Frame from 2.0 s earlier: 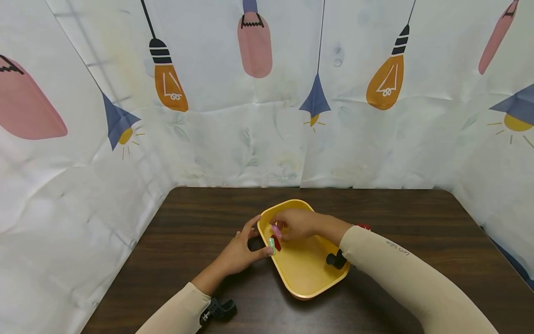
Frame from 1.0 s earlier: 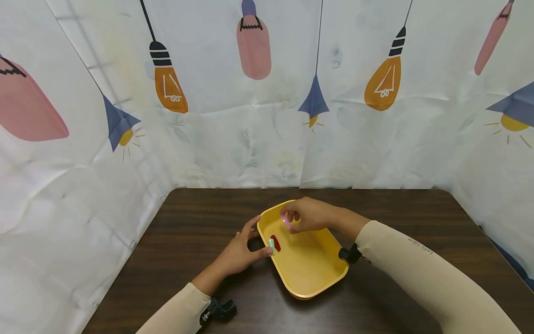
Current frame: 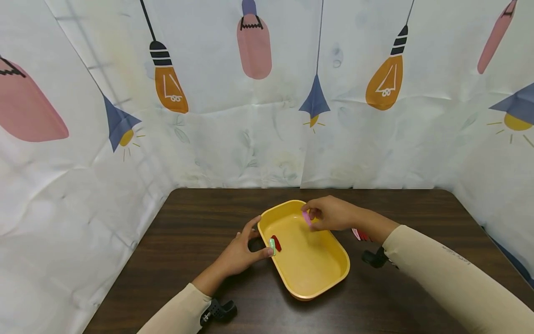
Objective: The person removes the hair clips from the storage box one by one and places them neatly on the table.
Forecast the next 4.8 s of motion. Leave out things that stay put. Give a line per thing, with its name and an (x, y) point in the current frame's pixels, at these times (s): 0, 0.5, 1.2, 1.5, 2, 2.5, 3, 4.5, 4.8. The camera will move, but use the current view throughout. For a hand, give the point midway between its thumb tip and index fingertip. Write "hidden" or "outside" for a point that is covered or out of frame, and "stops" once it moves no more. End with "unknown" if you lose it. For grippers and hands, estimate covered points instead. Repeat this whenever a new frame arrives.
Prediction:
pink hair clip: (308, 220) (319, 218) (336, 218) (343, 218) (352, 221) (363, 223) (371, 226) (375, 231) (375, 232)
right hand: (298, 221) (310, 221) (328, 221) (334, 221) (346, 223) (356, 225) (363, 229) (367, 235) (366, 235)

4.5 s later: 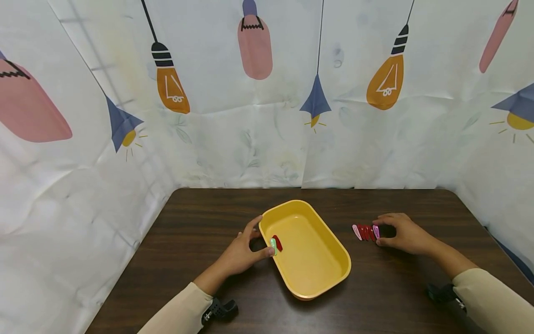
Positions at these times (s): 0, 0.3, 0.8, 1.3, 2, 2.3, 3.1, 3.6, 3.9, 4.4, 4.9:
right hand: (368, 235) (368, 235) (367, 234) (359, 223) (334, 216) (323, 216) (295, 220) (283, 222) (277, 223) (268, 231) (265, 243)

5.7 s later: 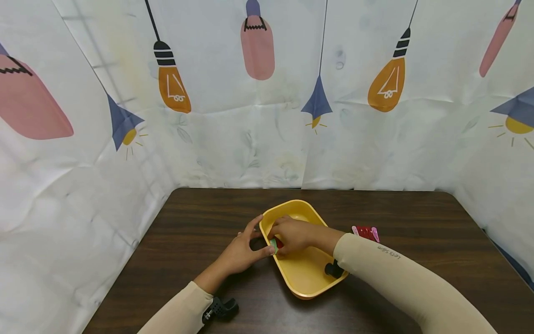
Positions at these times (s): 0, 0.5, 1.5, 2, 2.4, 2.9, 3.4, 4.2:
red hair clip: (279, 243) (279, 243) (280, 243) (280, 243) (279, 242) (281, 238) (288, 226) (308, 216)
right hand: (264, 250) (264, 250) (269, 247) (270, 250) (269, 249) (271, 241) (280, 232) (299, 222)

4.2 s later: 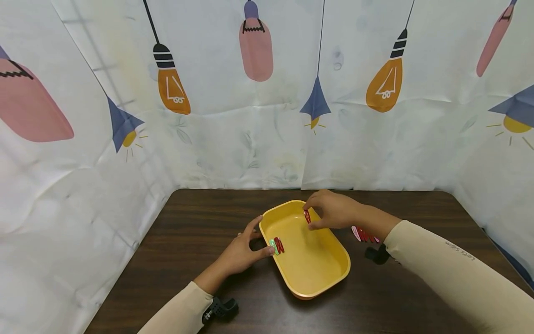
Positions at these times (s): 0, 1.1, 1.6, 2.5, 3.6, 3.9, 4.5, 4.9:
red hair clip: (307, 216) (345, 211) (360, 211) (375, 221) (380, 233) stops
right hand: (299, 222) (337, 216) (352, 215) (369, 225) (372, 236) (372, 237) (371, 237) (367, 228)

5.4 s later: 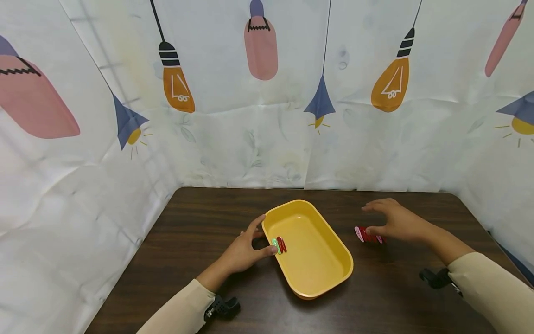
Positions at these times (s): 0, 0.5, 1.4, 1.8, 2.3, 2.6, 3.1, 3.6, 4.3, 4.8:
right hand: (359, 222) (344, 218) (318, 217) (307, 216) (296, 217) (289, 218) (280, 221) (271, 229) (267, 243) (267, 250)

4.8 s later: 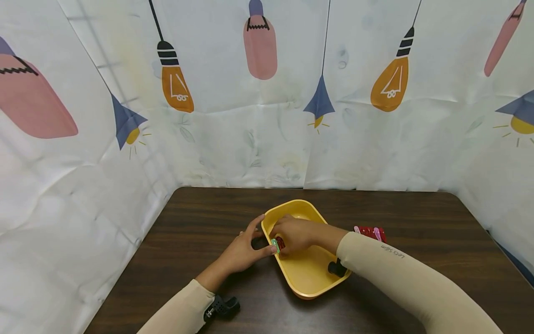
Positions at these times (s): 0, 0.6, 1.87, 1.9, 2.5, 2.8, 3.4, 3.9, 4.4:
green hair clip: (275, 243) (275, 244) (279, 231) (280, 230) (290, 221) (297, 217) (317, 213) (332, 214) (345, 217)
right hand: (266, 250) (268, 252) (269, 235) (269, 235) (279, 225) (287, 221) (306, 218) (322, 220) (335, 220)

